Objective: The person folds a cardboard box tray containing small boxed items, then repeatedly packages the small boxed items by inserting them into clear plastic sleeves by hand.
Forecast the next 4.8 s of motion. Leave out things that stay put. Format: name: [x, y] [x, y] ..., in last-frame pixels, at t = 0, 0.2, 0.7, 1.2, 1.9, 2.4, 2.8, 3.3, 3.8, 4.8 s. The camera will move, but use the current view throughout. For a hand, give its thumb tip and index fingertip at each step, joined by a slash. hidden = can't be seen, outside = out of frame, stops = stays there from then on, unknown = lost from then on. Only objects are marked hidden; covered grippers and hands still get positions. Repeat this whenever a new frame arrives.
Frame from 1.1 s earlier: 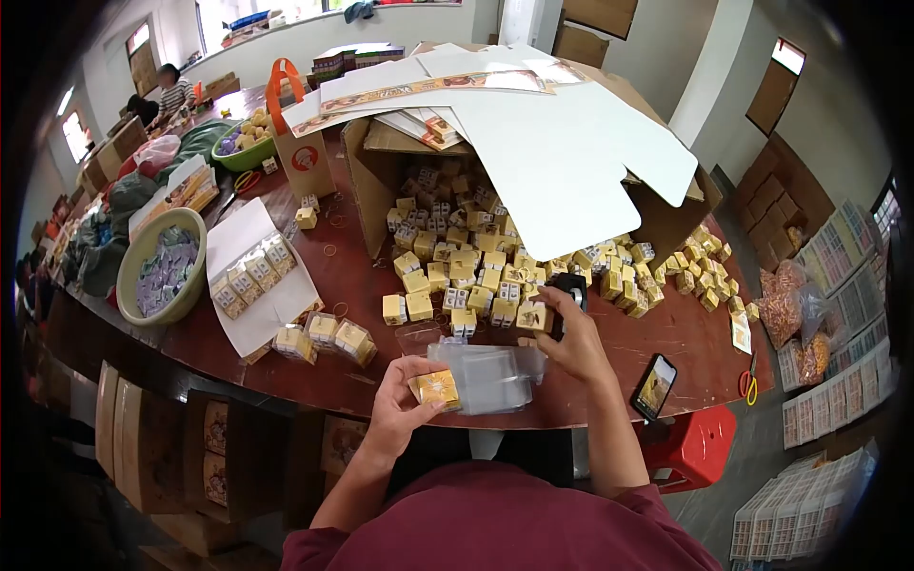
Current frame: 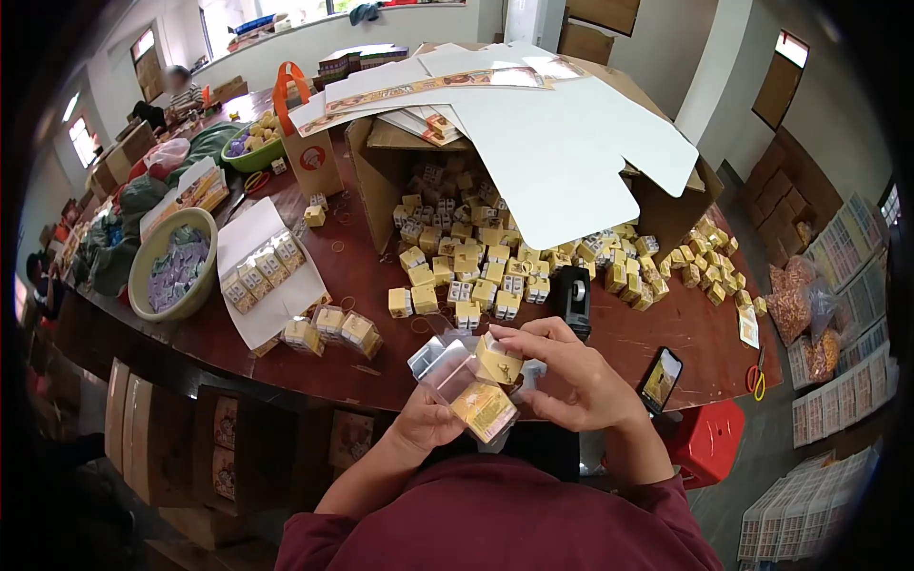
clear plastic sleeve with a yellow box inside: [468, 395] [469, 395] [496, 400] [486, 393] [509, 410] [497, 403] [498, 406] [500, 408] [500, 404] [504, 389]
small yellow box: [498, 360] [499, 358] [531, 339] [505, 379] [517, 399] [499, 392] [500, 393] [503, 395] [502, 391] [505, 377]
left hand: [451, 413]/[482, 348] [455, 413]/[489, 349] [480, 411]/[495, 365] [497, 407]/[485, 361] [509, 425]/[502, 383] [503, 412]/[502, 374] [506, 415]/[509, 372] [506, 417]/[506, 370] [505, 410]/[504, 368] [502, 399]/[504, 375]
right hand: [523, 394]/[502, 340] [517, 388]/[499, 349] [535, 354]/[541, 311] [519, 392]/[503, 359] [525, 402]/[530, 380] [526, 408]/[518, 382] [522, 390]/[516, 372] [522, 382]/[518, 368] [520, 377]/[515, 365] [581, 311]/[580, 314]

